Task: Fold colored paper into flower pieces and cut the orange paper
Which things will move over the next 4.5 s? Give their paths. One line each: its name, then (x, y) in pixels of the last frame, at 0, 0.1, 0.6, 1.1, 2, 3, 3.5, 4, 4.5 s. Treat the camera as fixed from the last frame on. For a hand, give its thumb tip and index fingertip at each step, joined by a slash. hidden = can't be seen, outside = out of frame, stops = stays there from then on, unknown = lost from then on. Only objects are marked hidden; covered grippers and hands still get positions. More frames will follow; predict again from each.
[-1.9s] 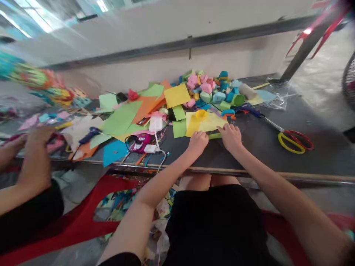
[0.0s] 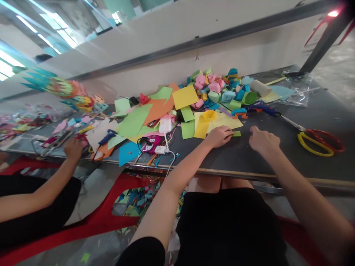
green paper strip: (233, 134) (233, 133) (234, 135) (234, 134) (234, 132) (224, 132) (223, 131) (224, 133) (227, 127)
left hand: (231, 136)/(234, 135) (231, 136)/(234, 135) (230, 136)/(233, 135) (230, 137)/(235, 133) (227, 135)/(232, 131) (230, 122)/(227, 126) (229, 123)/(226, 127) (230, 124)/(229, 127) (230, 130)/(225, 137)
right hand: (253, 134)/(252, 131) (253, 134)/(253, 129) (248, 132)/(249, 125) (245, 133)/(246, 133) (245, 134)/(246, 136) (231, 124)/(231, 130) (231, 124)/(232, 132) (233, 122)/(235, 130) (234, 121)/(236, 130)

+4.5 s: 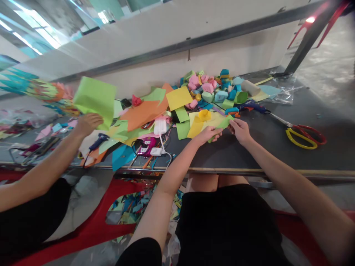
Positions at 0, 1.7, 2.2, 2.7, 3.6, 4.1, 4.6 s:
green paper strip: (221, 126) (217, 130) (226, 133) (232, 131) (221, 132) (231, 135) (220, 127)
left hand: (223, 129)/(219, 136) (217, 131)/(216, 139) (218, 136)/(219, 141) (219, 134)/(218, 141) (207, 123)/(208, 129) (203, 122)/(203, 127) (215, 118)/(214, 123)
right hand: (227, 120)/(229, 128) (218, 128)/(218, 131) (231, 129)/(230, 131) (241, 124)/(239, 126) (211, 128)/(217, 133) (220, 130)/(223, 134) (216, 129)/(216, 134)

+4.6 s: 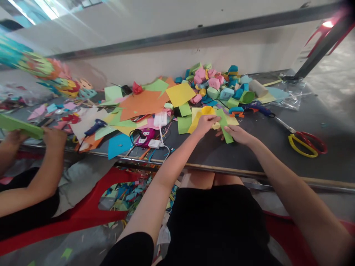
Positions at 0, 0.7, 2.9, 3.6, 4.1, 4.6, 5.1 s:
green paper strip: (224, 126) (219, 119) (216, 115) (220, 120) (217, 117) (216, 116) (219, 119)
left hand: (220, 116)/(218, 121) (224, 121)/(218, 126) (220, 117)/(215, 122) (223, 121)/(217, 127) (221, 120)/(217, 120) (222, 120)/(214, 126) (223, 124)/(217, 128)
right hand: (221, 127)/(220, 133) (219, 128)/(221, 133) (174, 211)/(168, 199) (223, 120)/(226, 124) (220, 123)/(222, 124) (220, 124)/(223, 129) (221, 122)/(224, 124)

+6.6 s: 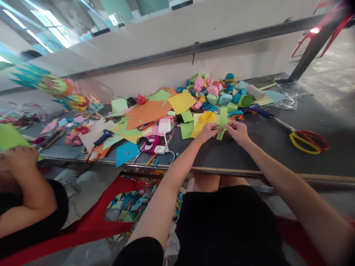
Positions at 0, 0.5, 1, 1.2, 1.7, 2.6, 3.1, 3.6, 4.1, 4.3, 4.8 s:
green paper strip: (222, 123) (226, 123) (225, 126) (224, 127) (228, 120) (230, 120) (231, 120) (232, 121) (231, 120) (228, 125) (228, 122)
left hand: (226, 130)/(224, 129) (228, 131)/(225, 131) (227, 134)/(225, 135) (227, 134)/(223, 135) (229, 133)/(226, 129) (227, 130)/(224, 127) (227, 130)/(224, 132) (226, 129)/(224, 136) stops
right hand: (224, 126)/(227, 128) (228, 126)/(230, 130) (225, 126)/(230, 133) (226, 124)/(230, 132) (228, 120)/(231, 130) (233, 118)/(233, 126) (222, 126)/(227, 130) (223, 125)/(226, 130) (223, 125)/(229, 134) (223, 124)/(229, 134) (226, 122)/(229, 134)

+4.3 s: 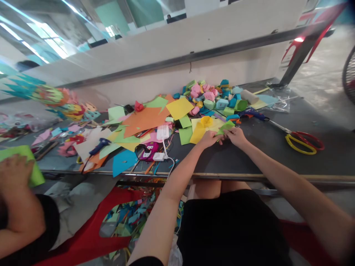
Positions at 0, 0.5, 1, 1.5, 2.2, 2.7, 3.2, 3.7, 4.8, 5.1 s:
right hand: (221, 128)/(227, 138) (224, 126)/(228, 137) (226, 124)/(231, 134) (233, 119)/(237, 129) (241, 114)/(238, 123) (233, 118)/(233, 125) (228, 123)/(229, 128) (231, 122)/(229, 129) (228, 122)/(227, 125) (227, 123)/(227, 126)

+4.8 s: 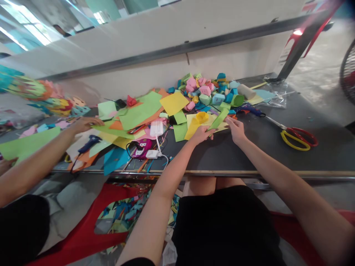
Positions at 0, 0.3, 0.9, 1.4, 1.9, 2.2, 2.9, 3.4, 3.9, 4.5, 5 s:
green paper strip: (219, 120) (219, 120) (217, 129) (213, 131) (215, 128) (216, 127) (218, 126) (216, 124) (217, 125) (218, 126) (218, 127)
right hand: (224, 118)/(223, 122) (223, 119)/(222, 122) (221, 125)/(218, 125) (218, 127)/(214, 126) (217, 124)/(216, 125) (218, 122)/(218, 123) (221, 121)/(221, 124) (220, 125)/(219, 118) (220, 121)/(223, 127) (222, 122)/(224, 126) (221, 123)/(224, 127)

